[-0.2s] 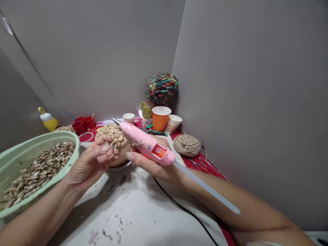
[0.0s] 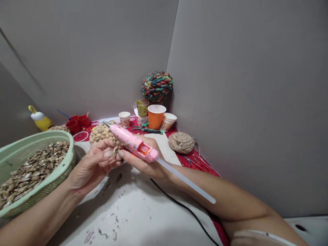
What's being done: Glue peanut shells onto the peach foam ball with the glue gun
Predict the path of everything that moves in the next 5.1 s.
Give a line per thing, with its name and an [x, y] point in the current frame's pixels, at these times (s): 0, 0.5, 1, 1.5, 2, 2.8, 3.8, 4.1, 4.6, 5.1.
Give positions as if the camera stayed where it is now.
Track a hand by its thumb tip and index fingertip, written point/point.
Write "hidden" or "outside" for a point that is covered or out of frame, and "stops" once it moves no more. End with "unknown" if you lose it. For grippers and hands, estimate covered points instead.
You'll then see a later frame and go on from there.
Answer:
pink hot glue gun: [132, 143] [131, 143] [143, 137] [139, 160] [137, 161] [138, 160] stops
peanut shell: [116, 152] [119, 155] [108, 144] [101, 142] [103, 143] [104, 143] [103, 143] [103, 143] [101, 141] [101, 141]
left hand: [115, 153]/[114, 144] [119, 155]/[115, 148] [107, 146]/[106, 139] [101, 144]/[99, 134] [102, 144]/[98, 133] [103, 145]/[98, 134] [101, 145]/[96, 132] [101, 144]/[95, 131] [100, 142]/[95, 130] [98, 143]/[93, 129]
right hand: [120, 154]/[133, 154] [120, 154]/[133, 155] [127, 148]/[141, 153] [127, 170]/[140, 165] [131, 168]/[141, 165] [134, 164]/[143, 164] [135, 163]/[144, 163] stops

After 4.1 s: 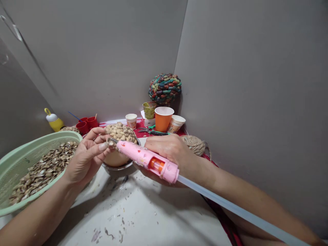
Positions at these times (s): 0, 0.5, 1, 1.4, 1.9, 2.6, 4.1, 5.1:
pink hot glue gun: [146, 160] [146, 160] [146, 160] [146, 161] [146, 162] [145, 162] [144, 161] [164, 98]
peanut shell: [111, 143] [109, 142] [109, 141] [108, 140] [111, 142] [112, 143] [110, 141] [88, 133]
left hand: [109, 145]/[104, 132] [109, 143]/[104, 131] [106, 143]/[102, 130] [107, 142]/[101, 130] [111, 144]/[104, 131] [113, 144]/[105, 133] [108, 141]/[102, 129] [87, 137]/[77, 123]
right hand: [142, 165]/[152, 165] [142, 165]/[152, 165] [143, 165]/[154, 164] [144, 165]/[154, 164] [143, 166]/[154, 165] [142, 166]/[154, 166] [143, 161]/[156, 164] [146, 106]/[151, 111]

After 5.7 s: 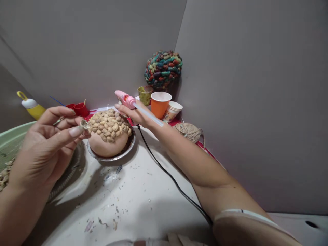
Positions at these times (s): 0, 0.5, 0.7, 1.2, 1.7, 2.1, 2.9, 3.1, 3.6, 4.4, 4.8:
peanut shell: [85, 126] [84, 122] [81, 123] [87, 128] [97, 134] [98, 134] [98, 132] [97, 134] [98, 134] stops
left hand: [82, 130]/[71, 116] [80, 125]/[69, 114] [80, 124]/[68, 114] [88, 130]/[76, 120] [98, 137]/[94, 134] [99, 137]/[96, 136] [99, 136]/[97, 132] [98, 138]/[96, 132] [95, 138]/[96, 137] [98, 138]/[97, 139] [100, 137]/[97, 138]
right hand: [111, 106]/[114, 105] [107, 120]/[113, 111] [109, 120]/[113, 110] [114, 121]/[113, 105] [114, 122]/[116, 112] [114, 122]/[117, 113] [115, 121]/[117, 114] [115, 122]/[116, 113] [115, 122]/[118, 114] stops

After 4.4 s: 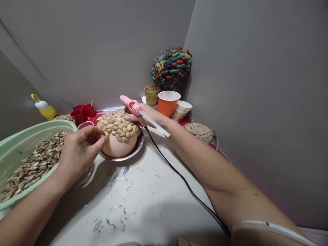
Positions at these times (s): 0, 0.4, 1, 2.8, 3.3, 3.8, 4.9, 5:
pink hot glue gun: [131, 105] [132, 105] [131, 105] [132, 105] [149, 90] [196, 48] [137, 88] [138, 88]
left hand: [105, 138]/[104, 139] [107, 137]/[104, 137] [101, 138]/[100, 137] [118, 178]/[125, 172] [127, 192]/[136, 190] [98, 194]/[85, 219] [58, 151]/[58, 148] [62, 149]/[66, 145]
right hand: [122, 122]/[126, 114] [123, 121]/[125, 113] [123, 121]/[127, 114] [122, 122]/[127, 115] [134, 93]/[133, 93] [177, 44]/[170, 77] [119, 96]/[129, 114] [120, 95]/[130, 114]

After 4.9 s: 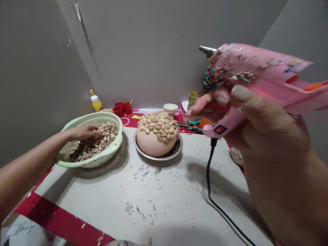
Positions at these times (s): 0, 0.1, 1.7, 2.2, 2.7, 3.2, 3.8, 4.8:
pink hot glue gun: [259, 79] [259, 78] [256, 84] [242, 87] [231, 90] [198, 118] [219, 131] [212, 134]
peanut shell: hidden hidden hidden hidden [123, 113] [171, 133] [190, 152] [187, 150]
left hand: [104, 134]/[101, 132] [108, 132]/[108, 131] [108, 126]/[100, 126] [117, 126]/[114, 125] [123, 110]/[119, 112] [178, 135]/[166, 133] [190, 157]/[183, 146] [186, 148]/[178, 149]
right hand: [233, 85]/[215, 107] [233, 84]/[217, 108] [220, 95]/[210, 107] unknown

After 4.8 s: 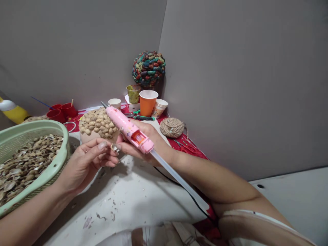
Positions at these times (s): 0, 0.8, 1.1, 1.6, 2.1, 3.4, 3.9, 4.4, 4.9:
pink hot glue gun: [129, 128] [131, 129] [129, 130] [128, 132] [128, 133] [125, 145] [127, 141] [129, 132] [131, 131]
peanut shell: [115, 148] [113, 148] [111, 148] [112, 150] [110, 151] [110, 151] [111, 149] [113, 148] [107, 147]
left hand: [111, 146]/[111, 148] [111, 149]/[106, 147] [113, 151]/[106, 146] [113, 152]/[107, 145] [113, 153]/[106, 144] [111, 154]/[104, 145] [108, 155]/[103, 144] [108, 155]/[112, 148] [109, 151]/[99, 141]
right hand: [113, 152]/[122, 143] [112, 153]/[123, 146] [109, 155]/[118, 148] [108, 155]/[116, 151] [110, 155]/[117, 151] [113, 157]/[126, 152] [117, 154]/[121, 148] [112, 150]/[119, 150] [109, 151]/[116, 148]

